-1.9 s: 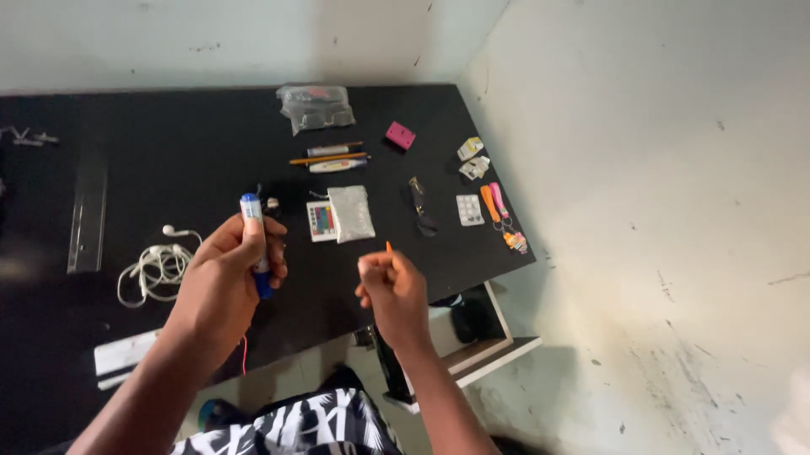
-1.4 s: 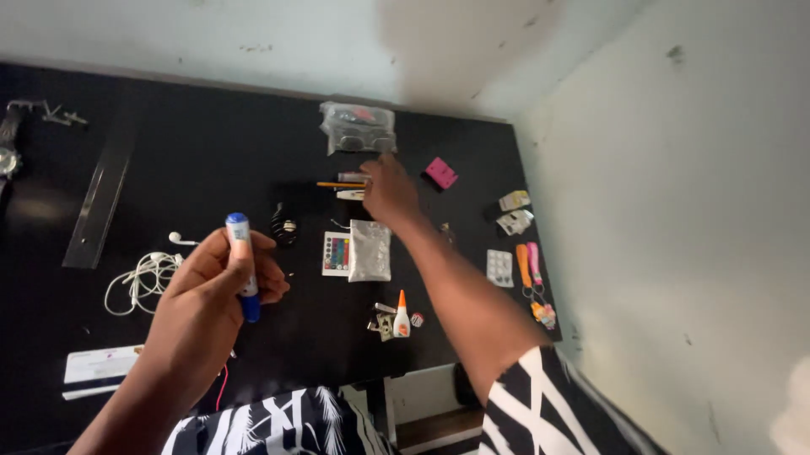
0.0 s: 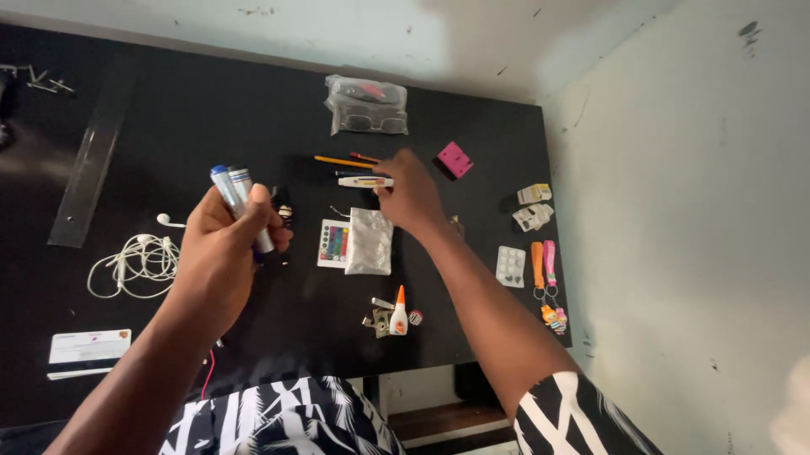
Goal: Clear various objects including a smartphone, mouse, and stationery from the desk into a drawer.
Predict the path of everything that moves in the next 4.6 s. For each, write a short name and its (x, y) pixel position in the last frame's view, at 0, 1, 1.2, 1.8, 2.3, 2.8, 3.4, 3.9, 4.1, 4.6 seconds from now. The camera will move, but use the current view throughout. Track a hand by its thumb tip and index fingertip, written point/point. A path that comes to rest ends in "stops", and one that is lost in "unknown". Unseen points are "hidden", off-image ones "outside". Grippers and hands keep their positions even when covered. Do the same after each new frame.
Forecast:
blue-capped marker: (235, 206) (249, 225) (242, 240) (188, 447) outside outside (406, 372) hidden hidden hidden
grey marker with black cap: (249, 205) (260, 235) (253, 256) outside outside outside hidden hidden hidden hidden
white correction pen: (366, 182) (267, 221) (258, 240) outside outside outside (422, 375) (411, 356) hidden hidden
desk drawer: (443, 415) (443, 415) (443, 415) (443, 415) (443, 415) (443, 415) (443, 415) (442, 393) (438, 392) (437, 388)
left hand: (262, 188)/(262, 201) (269, 208)/(273, 205) (263, 226)/(270, 219) outside outside outside (426, 389)/(422, 384) (419, 334)/(410, 342) (427, 342)/(417, 347) (431, 377)/(411, 329)
right hand: (379, 190)/(376, 174) (274, 242)/(283, 232) (268, 270)/(283, 257) outside outside outside outside (476, 440)/(474, 418) (474, 441)/(473, 418) (474, 439)/(470, 428)

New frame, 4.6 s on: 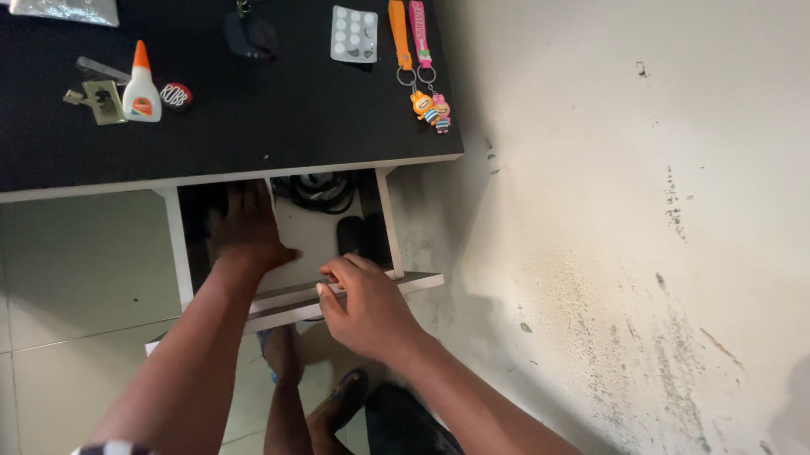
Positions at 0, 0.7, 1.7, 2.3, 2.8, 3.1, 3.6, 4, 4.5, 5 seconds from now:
desk drawer: (291, 246) (299, 245) (295, 244) (302, 236) (294, 239) (286, 251) (271, 280) (261, 257) stops
left hand: (302, 246)/(263, 186) (278, 261)/(270, 220) (276, 218)/(261, 196) (277, 202)/(257, 205) (253, 378)/(229, 322) (251, 437)/(215, 350) outside outside outside outside
right hand: (323, 289)/(323, 279) (326, 289)/(325, 282) (321, 287)/(318, 285) (326, 286)/(323, 284) (325, 324)/(330, 306) (337, 419)/(338, 329) (292, 433)/(325, 346) outside (36, 233)/outside outside

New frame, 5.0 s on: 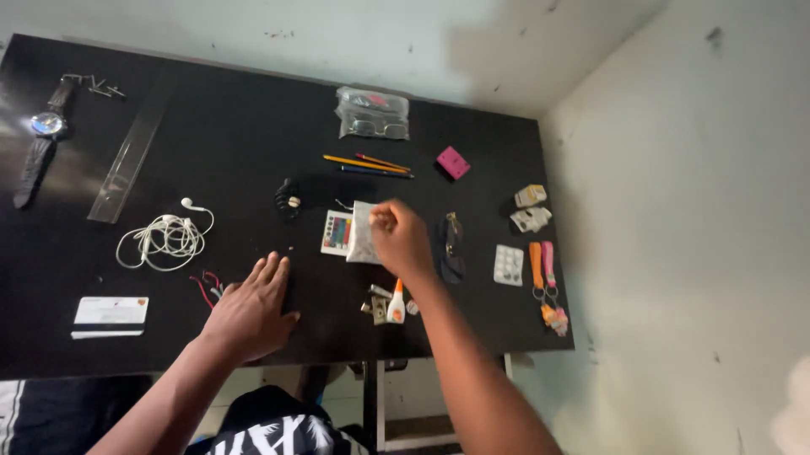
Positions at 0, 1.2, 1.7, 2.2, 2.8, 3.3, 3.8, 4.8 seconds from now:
long yellow pencil: (364, 164) (301, 215) (304, 319) (313, 395) (420, 414) (363, 374) (359, 377) (446, 435)
dark blue pencil: (377, 172) (294, 224) (191, 319) (167, 367) (324, 405) (347, 355) (354, 352) (437, 417)
short pencil with red eraser: (382, 162) (321, 234) (306, 348) (312, 433) (439, 441) (451, 423) (387, 364) (452, 453)
left hand: (298, 320)/(285, 264) (308, 232)/(315, 239) (153, 292)/(192, 316) (104, 364)/(146, 374) (303, 403)/(341, 434) (366, 362)/(386, 385) (367, 372)/(382, 368) (456, 437)/outside
right hand: (378, 219)/(373, 213) (316, 250)/(311, 254) (270, 344)/(261, 350) (272, 441)/(263, 436) outside (436, 431)/(409, 427) (365, 378)/(385, 349) outside

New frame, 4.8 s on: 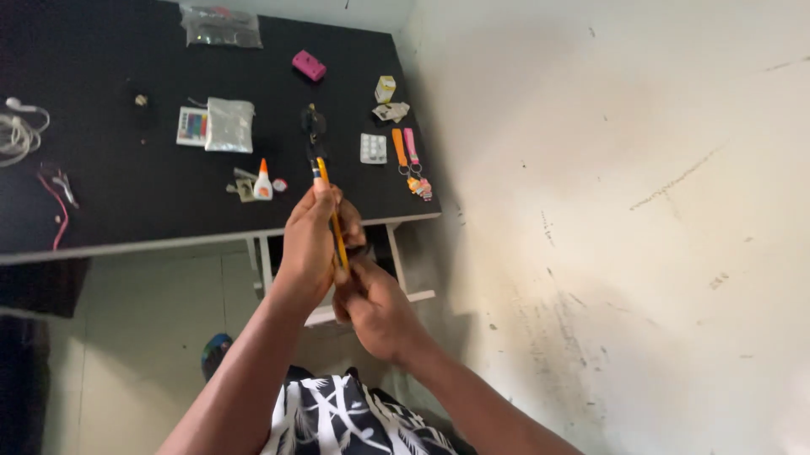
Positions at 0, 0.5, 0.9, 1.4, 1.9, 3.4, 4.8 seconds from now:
long yellow pencil: (334, 217) (413, 255) (344, 254) (333, 247) (324, 242) hidden (338, 237)
dark blue pencil: (324, 206) (410, 255) (340, 251) hidden hidden hidden (332, 235)
short pencil with red eraser: (325, 200) (395, 252) (334, 257) hidden hidden hidden hidden
left hand: (326, 185)/(339, 202) (398, 260)/(416, 270) (342, 269)/(347, 287) (328, 242)/(317, 241) (339, 257)/(315, 244) (351, 250)/(325, 225) (367, 284)/(358, 292)
right hand: (344, 271)/(338, 301) (424, 302)/(418, 313) (404, 293)/(408, 286) (385, 271)/(391, 264) (384, 276)/(386, 270) (384, 271)/(385, 274) (387, 277)/(384, 281)

